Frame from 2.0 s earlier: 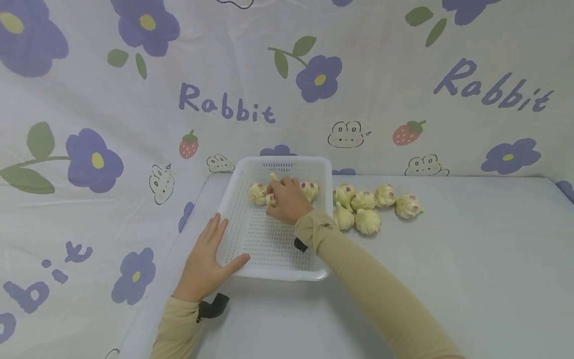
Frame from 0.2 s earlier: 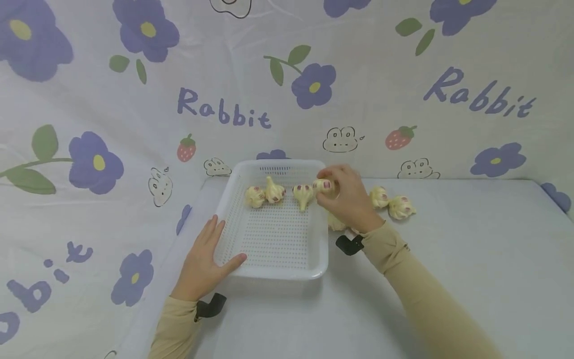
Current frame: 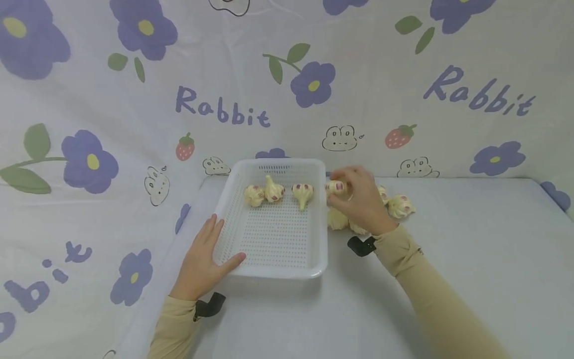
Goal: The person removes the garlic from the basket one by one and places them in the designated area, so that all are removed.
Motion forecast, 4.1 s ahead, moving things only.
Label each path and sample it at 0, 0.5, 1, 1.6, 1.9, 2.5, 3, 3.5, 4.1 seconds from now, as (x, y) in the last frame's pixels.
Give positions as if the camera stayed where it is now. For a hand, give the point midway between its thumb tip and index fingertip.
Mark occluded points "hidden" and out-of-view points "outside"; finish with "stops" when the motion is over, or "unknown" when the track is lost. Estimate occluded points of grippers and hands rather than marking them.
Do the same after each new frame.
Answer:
garlic bulb with purple streaks: (337, 186) (362, 192) (378, 202) (382, 208) (381, 212) (380, 213) (379, 214) (381, 214) (384, 215)
right hand: (332, 189) (354, 192) (369, 201) (375, 207) (374, 209) (374, 211) (374, 211) (374, 208) (374, 202)

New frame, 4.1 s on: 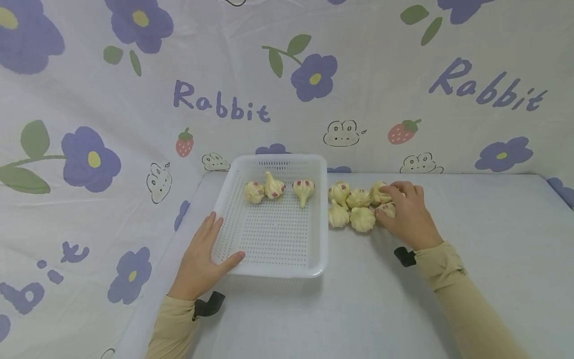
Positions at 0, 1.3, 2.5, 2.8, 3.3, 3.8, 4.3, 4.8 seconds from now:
right hand: (376, 199) (343, 202) (284, 191) (278, 188) (274, 185) (274, 183) (282, 181) (287, 182)

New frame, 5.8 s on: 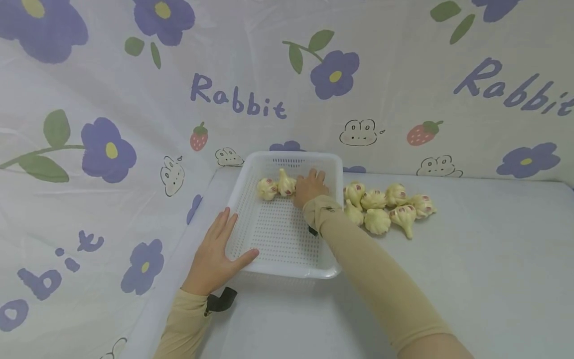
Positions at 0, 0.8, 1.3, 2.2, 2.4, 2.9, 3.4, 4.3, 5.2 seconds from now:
garlic bulb with purple spots: hidden (313, 189) (313, 188) (307, 188) (302, 188) (295, 188) (300, 185) (326, 188) (382, 200)
right hand: (304, 188) (304, 190) (305, 192) (299, 195) (298, 195) (295, 193) (298, 192) (322, 189) (372, 199)

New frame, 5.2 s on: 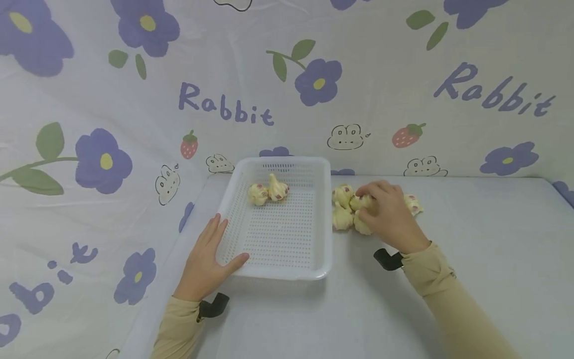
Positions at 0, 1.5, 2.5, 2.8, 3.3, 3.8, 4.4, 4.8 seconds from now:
garlic bulb with purple spots: (368, 202) (414, 212) (410, 217) (411, 219) (414, 223) stops
right hand: (359, 202) (402, 207) (398, 211) (402, 209) (401, 197) (385, 194) (354, 189) (337, 188)

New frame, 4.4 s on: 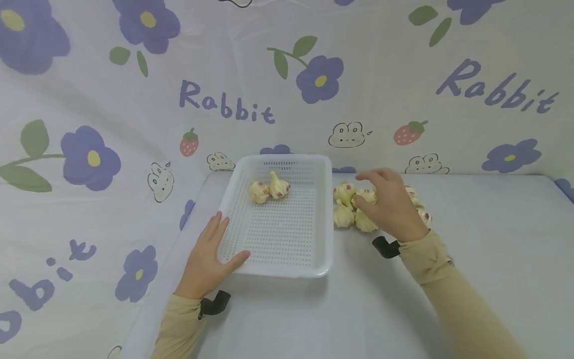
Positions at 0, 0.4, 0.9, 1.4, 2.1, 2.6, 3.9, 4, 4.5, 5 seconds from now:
right hand: (355, 187) (338, 186) (315, 189) (296, 187) (280, 187) (277, 187) (278, 192) stops

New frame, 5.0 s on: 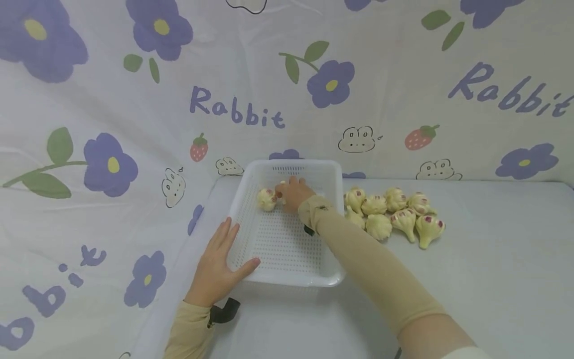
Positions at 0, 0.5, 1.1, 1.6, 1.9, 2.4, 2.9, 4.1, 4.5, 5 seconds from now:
garlic bulb with curved stem: (283, 192) (279, 195) (283, 186) (295, 187) (301, 193) (323, 203) (352, 213) (354, 241) (352, 244) (351, 246)
right hand: (287, 200) (283, 198) (287, 191) (296, 192) (302, 198) (320, 208) (344, 216) (347, 240) (345, 242) (343, 244)

